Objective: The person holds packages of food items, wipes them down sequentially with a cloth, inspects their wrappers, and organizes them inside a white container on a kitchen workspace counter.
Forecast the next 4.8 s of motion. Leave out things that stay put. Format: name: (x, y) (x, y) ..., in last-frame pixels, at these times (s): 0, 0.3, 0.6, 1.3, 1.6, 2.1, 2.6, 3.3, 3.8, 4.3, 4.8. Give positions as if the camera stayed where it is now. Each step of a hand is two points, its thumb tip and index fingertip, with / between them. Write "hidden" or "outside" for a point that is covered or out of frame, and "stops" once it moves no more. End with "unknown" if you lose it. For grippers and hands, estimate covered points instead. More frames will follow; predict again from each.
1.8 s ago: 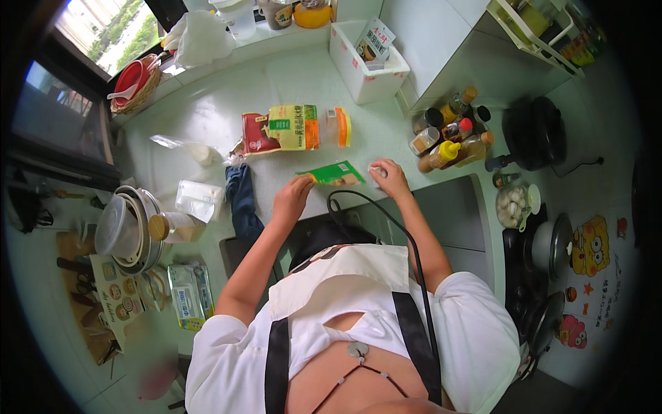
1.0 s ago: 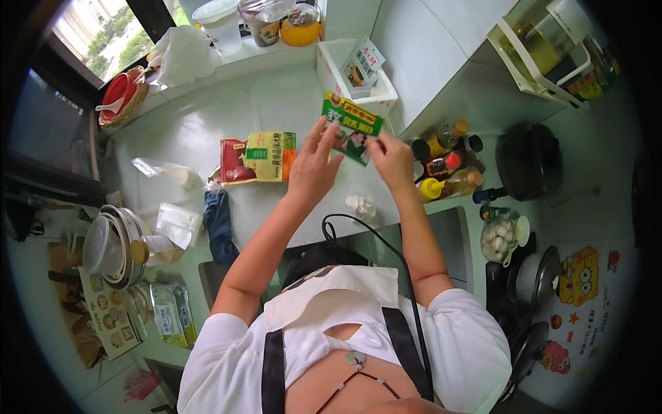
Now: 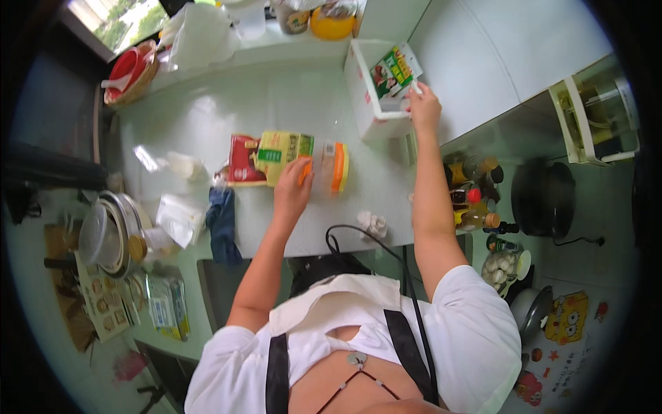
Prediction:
yellow and orange rock sugar bag: (301, 160) (303, 158) (305, 155) (351, 141) (344, 162) (305, 214) (304, 214) (302, 211) stops
crumpled white wipe: (372, 224) (372, 224) (372, 224) (372, 224) (372, 224) (373, 220) (373, 217) (277, 220) (284, 189) (270, 197) (290, 225)
left hand: (311, 173)/(308, 159) (293, 189)/(290, 178) (278, 202)/(276, 192) (270, 214)/(269, 204) (269, 216)/(267, 206) (269, 229)/(270, 224) (271, 236)/(270, 238) (271, 239)/(262, 241) (271, 239)/(261, 239) (271, 238)/(261, 238) (271, 239)/(263, 231)
right hand: (412, 88)/(417, 85) (363, 141)/(364, 131) (316, 183)/(314, 166) (379, 151)/(376, 150) (372, 169)/(369, 170) (317, 191)/(316, 184) (383, 211)/(388, 200) (290, 226)/(282, 217) (289, 192)/(284, 186) (279, 200)/(272, 195) (300, 220)/(295, 218)

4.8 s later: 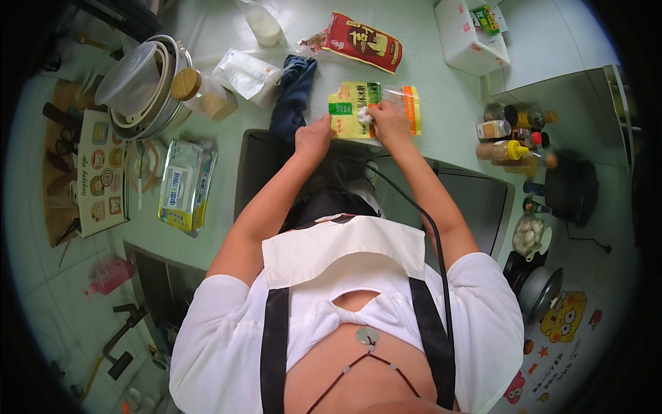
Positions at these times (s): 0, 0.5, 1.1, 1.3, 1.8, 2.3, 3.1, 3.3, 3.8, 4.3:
crumpled white wipe: (365, 116) (341, 115) (379, 126) (376, 126) (373, 82) (386, 138) (388, 90) (418, 102) (392, 105) (427, 133)
left hand: (334, 132)/(327, 122) (316, 118)/(331, 112) (332, 125)/(333, 110) (348, 125)/(347, 106) (350, 133)/(348, 106) (351, 133)/(348, 106) (385, 126)/(371, 96) (384, 126)/(371, 97) (360, 114)/(367, 95) (366, 128)/(371, 95)
right hand: (374, 116)/(369, 113) (348, 122)/(340, 118) (387, 138)/(383, 125) (379, 139)/(377, 127) (373, 88)/(374, 85) (397, 147)/(389, 140) (396, 95)/(386, 90) (423, 101)/(413, 97) (395, 116)/(393, 114) (430, 139)/(422, 128)

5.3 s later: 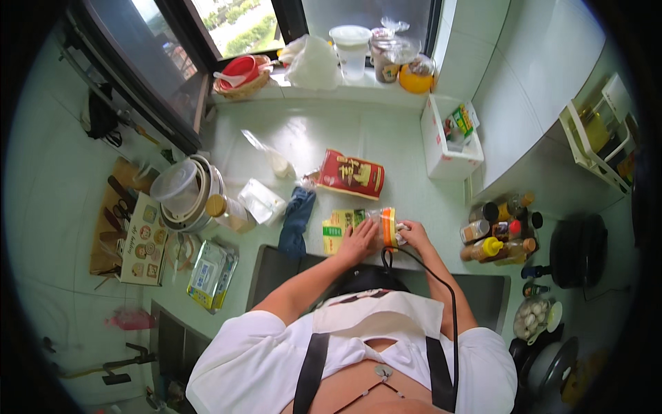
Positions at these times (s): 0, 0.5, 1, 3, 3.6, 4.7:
yellow and orange rock sugar bag: (360, 227) (362, 233) (362, 233) (385, 228) stops
crumpled white wipe: (400, 232) (411, 252) (399, 265) (352, 217) (374, 239) (385, 221)
left hand: (371, 253)/(376, 225) (330, 245)/(345, 230) (323, 249)/(341, 236) (348, 256)/(354, 241) (347, 254)/(355, 240) (369, 245)/(366, 223)
right hand: (400, 233)/(396, 228) (417, 256)/(411, 250) (402, 261)/(393, 255) (355, 223)/(353, 218) (377, 243)/(374, 237) (388, 223)/(388, 223)

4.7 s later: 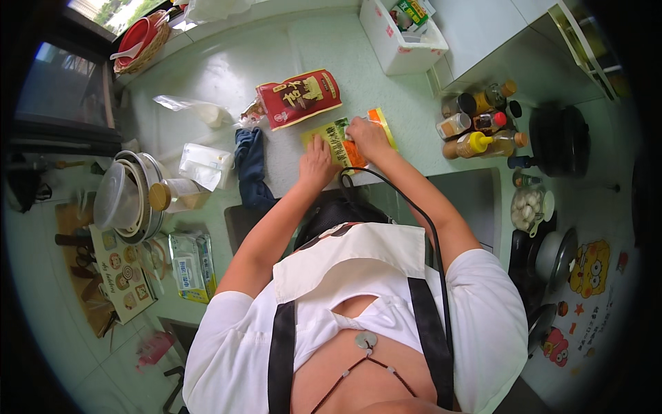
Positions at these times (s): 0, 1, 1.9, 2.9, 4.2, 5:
yellow and orange rock sugar bag: (346, 143) (350, 142) (356, 133) outside (405, 7) (405, 7)
red food pouch: (299, 98) (299, 98) (299, 98) (299, 98) (301, 96) (355, 120)
crumpled white wipe: (349, 134) (389, 169) (397, 157) (421, 99) (373, 129) (405, 136)
left hand: (339, 164)/(329, 141) (342, 163)/(330, 131) (339, 138)/(338, 130) outside (279, 121)/(275, 128) (342, 129)/(345, 125)
right hand: (353, 134)/(352, 134) (393, 167)/(385, 162) (393, 155)/(395, 140) (426, 93)/(424, 80) (376, 119)/(374, 111) (410, 129)/(411, 121)

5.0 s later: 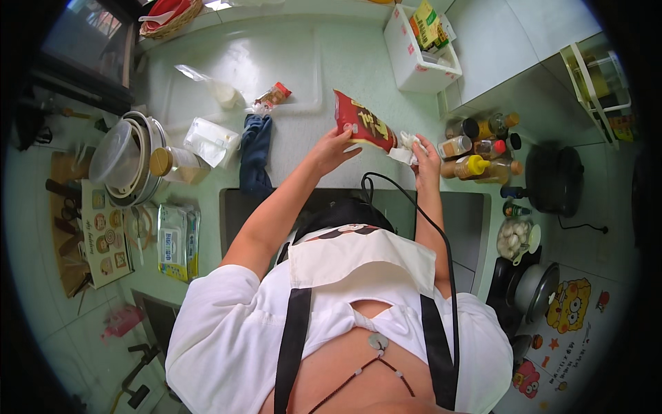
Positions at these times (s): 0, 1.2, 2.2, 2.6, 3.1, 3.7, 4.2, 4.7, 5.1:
red food pouch: (364, 123) (355, 140) (350, 145) (347, 147) (349, 143) (351, 151) stops
crumpled white wipe: (407, 149) (323, 121) (405, 141) (342, 126) (325, 130) (393, 127) (356, 153) (370, 149) (380, 121)
left hand: (349, 132)/(352, 129) (322, 161)/(320, 163) (326, 174)/(319, 179) (328, 169)/(322, 149) (330, 172)/(323, 151) (332, 170)/(322, 149) (345, 176)/(338, 143) stops
right hand: (413, 143)/(415, 135) (327, 123)/(326, 122) (407, 151)/(405, 137) (352, 135)/(342, 129) (330, 138)/(330, 135) (399, 126)/(389, 124) (369, 156)/(359, 153) (378, 152)/(368, 145) (388, 127)/(377, 119)

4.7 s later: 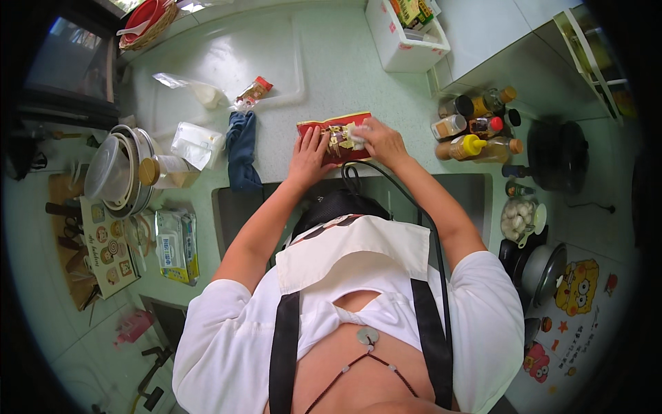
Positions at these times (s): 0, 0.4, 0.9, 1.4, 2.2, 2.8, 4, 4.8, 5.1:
red food pouch: (336, 139) (339, 139) (341, 140) (339, 143) (342, 127) stops
crumpled white wipe: (359, 136) (369, 105) (389, 165) (397, 154) (393, 131) (314, 141) (403, 137) (347, 107) (383, 102)
left hand: (333, 164)/(326, 132) (332, 163)/(325, 133) (324, 147)/(310, 125) (305, 129)/(299, 128) (312, 157)/(315, 151) (311, 177)/(317, 160) (311, 175)/(316, 159) (324, 157)/(309, 127) (324, 157)/(310, 126)
right hand: (367, 137)/(357, 132) (378, 111)/(365, 104) (396, 166)/(384, 161) (403, 153)/(395, 147) (401, 139)/(396, 125) (319, 146)/(315, 142) (403, 138)/(399, 130) (350, 107)/(349, 104) (380, 102)/(379, 98)

